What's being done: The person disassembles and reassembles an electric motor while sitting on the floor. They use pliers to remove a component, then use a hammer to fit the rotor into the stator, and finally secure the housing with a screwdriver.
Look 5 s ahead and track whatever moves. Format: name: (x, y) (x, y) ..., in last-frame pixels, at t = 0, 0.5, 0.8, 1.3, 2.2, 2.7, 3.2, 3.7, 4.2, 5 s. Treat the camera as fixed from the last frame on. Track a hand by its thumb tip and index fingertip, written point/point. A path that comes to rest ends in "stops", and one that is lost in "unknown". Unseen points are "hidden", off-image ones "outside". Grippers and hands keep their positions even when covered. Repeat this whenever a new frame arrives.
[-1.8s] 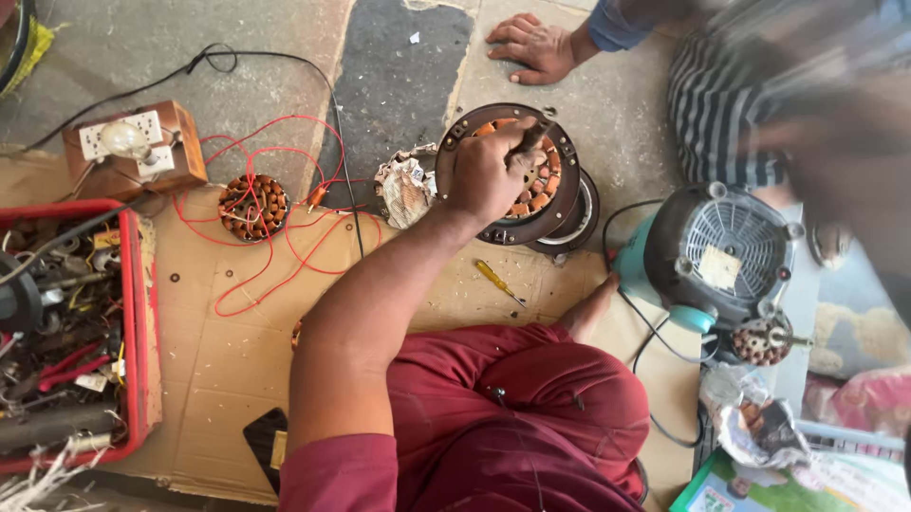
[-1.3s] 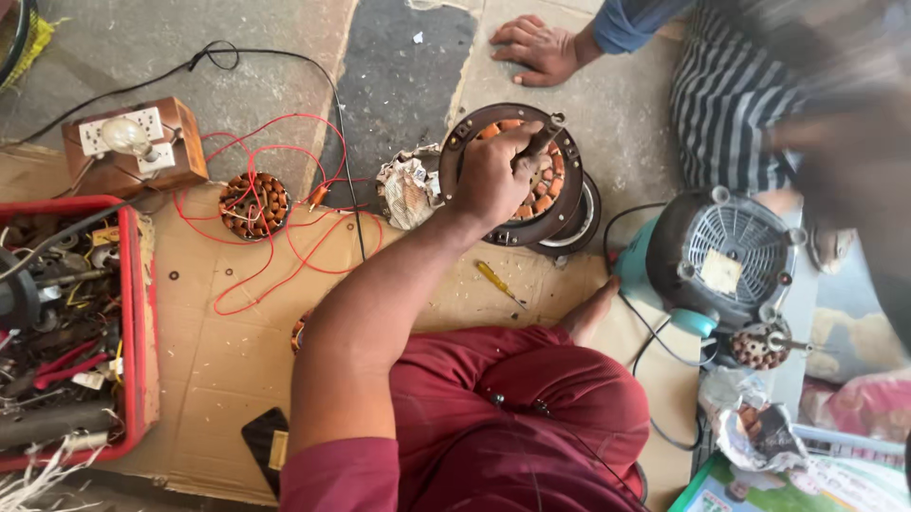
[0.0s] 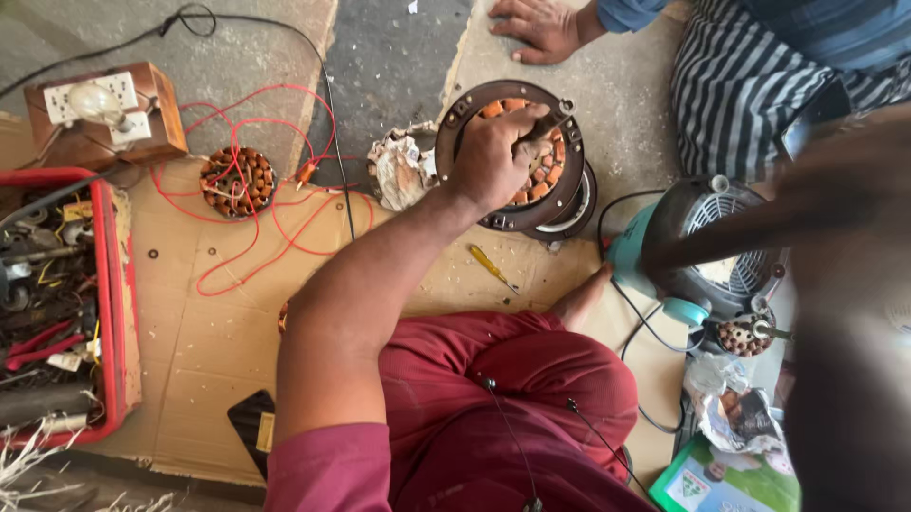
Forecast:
hammer with red-marked head and dark handle: (754, 230) (798, 246) (771, 167) (738, 203) (762, 249) (794, 292) (735, 275) (716, 304) (738, 216) (660, 246)
left hand: (541, 143)/(548, 113) (539, 147)/(553, 123) (548, 154)/(558, 130) (539, 157)/(551, 134) (544, 143)/(557, 117) (543, 145)/(555, 118) (540, 138)/(549, 123) (548, 141)/(545, 120) (549, 149)/(549, 120) (538, 140)/(554, 109)
right hand: (762, 188)/(777, 173) (804, 152)/(820, 121) (744, 183)/(746, 126) (657, 233)/(654, 173) (646, 261)/(641, 205) (666, 269)/(675, 208) (721, 305)/(716, 241) (708, 303)/(716, 238) (712, 225)/(769, 131) (644, 259)/(678, 180)

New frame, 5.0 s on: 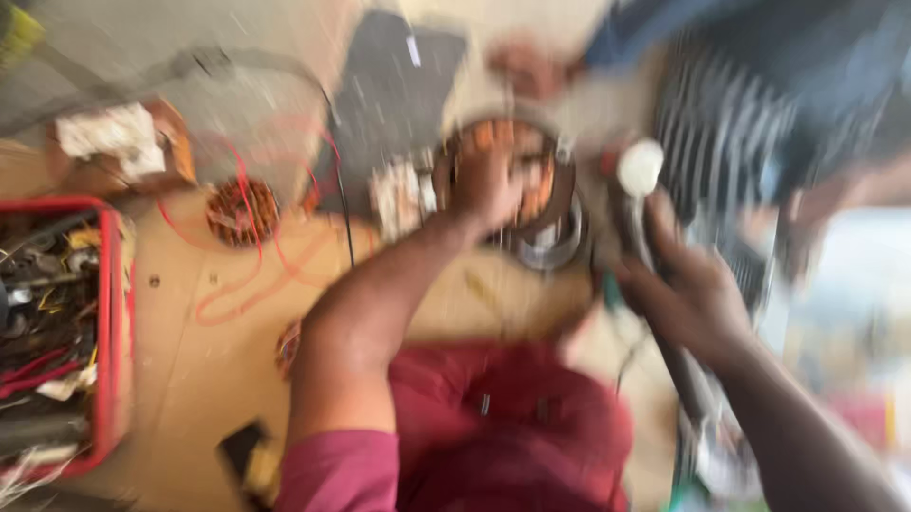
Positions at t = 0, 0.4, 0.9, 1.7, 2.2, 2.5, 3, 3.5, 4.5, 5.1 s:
hammer with red-marked head and dark handle: (648, 263) (586, 369) (546, 346) stops
metal punch rod: (530, 154) (506, 132) (429, 325) (440, 336) stops
copper-wound stator in brown motor housing: (504, 174) (504, 174) (504, 174) (560, 143) (572, 164) (573, 163) (544, 137) (518, 173) (505, 223) (513, 177)
left hand: (532, 164)/(546, 136) (520, 145)/(520, 127) (427, 311)/(423, 306) (496, 150)/(506, 157) (547, 180)/(537, 204) (553, 185)/(541, 205) (474, 173)/(478, 168) (468, 212)/(469, 204) (398, 361)/(391, 356) (383, 369)/(380, 362)
right hand: (633, 274)/(663, 201) (559, 362)/(559, 307) (532, 310)/(530, 287) (619, 158)/(606, 157) (608, 174)/(600, 173) (603, 176)/(586, 166) (603, 153)/(585, 139) (573, 189)/(559, 177) (561, 204)/(565, 203) (527, 182)/(540, 144)

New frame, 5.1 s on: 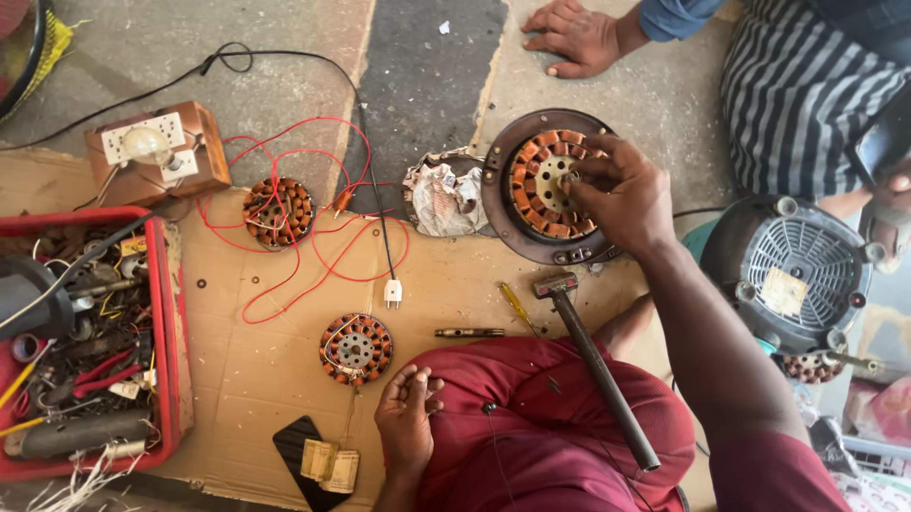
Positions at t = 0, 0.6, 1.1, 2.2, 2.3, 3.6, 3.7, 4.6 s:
copper-wound stator in brown motor housing: (558, 185) (567, 201) stops
dark brown domed motor cover: hidden hidden (624, 224) (501, 329) (500, 330) (512, 319) stops
silver and blue rotor ring: hidden hidden (625, 222) (500, 329) (499, 329) (510, 318) stops
small white capacitor: hidden hidden hidden (508, 326) (508, 325) (342, 306) stops
left hand: (419, 378)/(415, 368) (417, 387)/(413, 377) (426, 384)/(419, 377) (498, 346)/(490, 324) (495, 341)/(488, 321) (446, 348)/(439, 342) (450, 344)/(442, 337) (405, 307)/(410, 306)
right hand: (573, 188)/(588, 143) (640, 230)/(638, 221) (600, 238)/(595, 238) (526, 339)/(527, 323) (524, 339)/(524, 323) (479, 327)/(483, 319) (483, 326)/(485, 318) (475, 356)/(491, 342)

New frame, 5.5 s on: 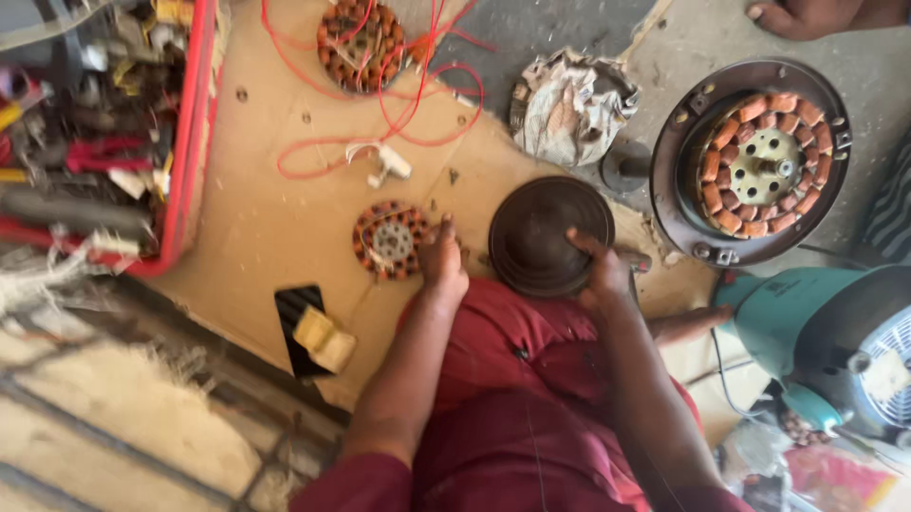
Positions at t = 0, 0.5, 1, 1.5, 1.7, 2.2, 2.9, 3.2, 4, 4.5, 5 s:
dark brown domed motor cover: (551, 236) (552, 227) (504, 215) (463, 244) (427, 245) (436, 223) (619, 234) stops
silver and blue rotor ring: hidden hidden (521, 218) (567, 249) (568, 235) (584, 273) (823, 348) outside (784, 127) (770, 130) (772, 135)
left hand: (447, 210)/(455, 218) (453, 217)/(449, 206) (463, 199)/(498, 207) (409, 187)/(464, 178) (377, 210)/(426, 196) (353, 217)/(395, 186) (654, 257)/(668, 223) (826, 168)/(815, 140) (722, 93)/(679, 118) (699, 99)/(669, 125) (708, 104)/(690, 92)
right hand: (574, 221)/(561, 214) (588, 232)/(574, 221) (504, 270)/(523, 250) (615, 267)/(589, 254) (568, 251)/(569, 254) (607, 319)/(607, 310) outside outside (858, 157)/(852, 146) (843, 161)/(843, 149) (845, 166)/(845, 158)

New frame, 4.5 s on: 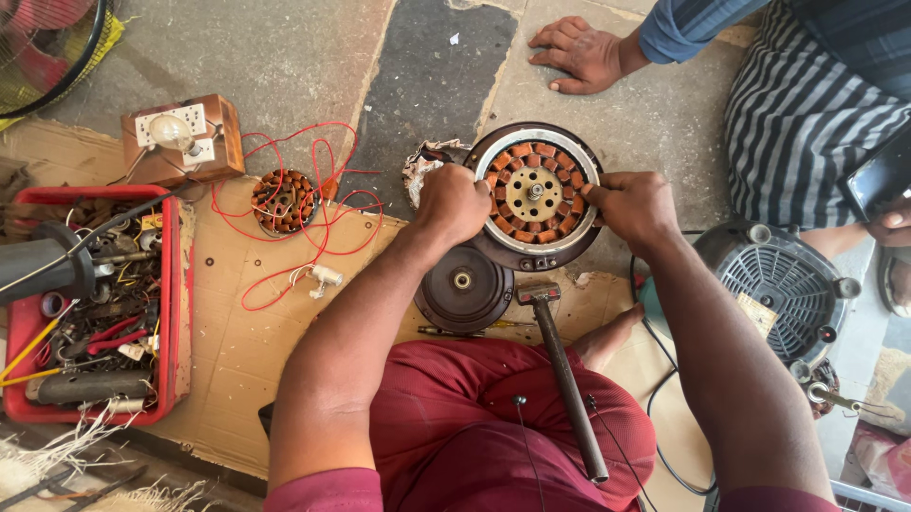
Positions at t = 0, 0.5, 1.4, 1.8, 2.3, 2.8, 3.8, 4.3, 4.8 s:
hammer with red-marked head and dark handle: (562, 373) (562, 373) (562, 373) (562, 373) (562, 373) (570, 374) (624, 327) (657, 381) (601, 223)
left hand: (485, 188)/(474, 209) (481, 189)/(473, 186) (485, 208)/(481, 197) (543, 219)/(471, 156) (510, 165)/(478, 145) (572, 261)/(502, 144) (554, 250)/(501, 139) (558, 253)/(516, 123) (567, 253)/(503, 135)
right hand: (590, 193)/(597, 186) (595, 196)/(603, 191) (590, 226)/(594, 187) (599, 205)/(584, 207) (613, 203)/(591, 210) (541, 322)/(555, 315) (612, 293)/(636, 251) (650, 329)/(661, 290) (570, 165)/(576, 132)

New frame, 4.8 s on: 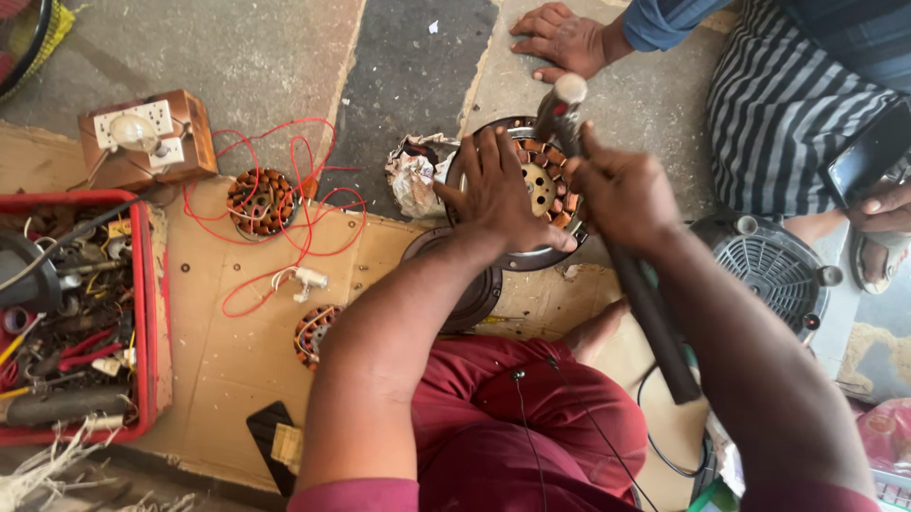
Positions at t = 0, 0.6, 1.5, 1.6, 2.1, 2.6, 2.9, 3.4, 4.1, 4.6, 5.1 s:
hammer with red-marked head and dark handle: (609, 228) (616, 248) (620, 399) (603, 382) (574, 356) (566, 328) stops
copper-wound stator in brown motor housing: (521, 192) (521, 192) (521, 192) (521, 192) (521, 192) (521, 192) (521, 192) (521, 192) (541, 199) stops
dark brown domed motor cover: (455, 284) (455, 284) (455, 284) (455, 284) (451, 286) (446, 311) (447, 362) (514, 364) (587, 371) (545, 277) (536, 196)
silver and blue rotor ring: (522, 188) (522, 193) (538, 193) (538, 193) (538, 193) (538, 193) (538, 193) (538, 193) (539, 194) (538, 186) hidden
left hand: (567, 254)/(497, 135) (567, 248)/(497, 128) (378, 243)/(383, 259) (399, 291)/(390, 292) (432, 312)/(429, 303) (411, 324)/(416, 319) (388, 330)/(401, 330) (457, 374)/(447, 332) (465, 235)/(480, 236) (485, 304)/(473, 274) (494, 197)/(447, 224)
right hand: (569, 166)/(573, 130) (587, 165)/(592, 136) (594, 365)/(600, 324) (582, 352)/(585, 314) (566, 329)/(569, 311) (514, 337)/(506, 320) (505, 375)/(506, 360) (568, 352)/(566, 351) (675, 406)/(671, 395) (628, 285)/(619, 287) (605, 199)/(605, 197)

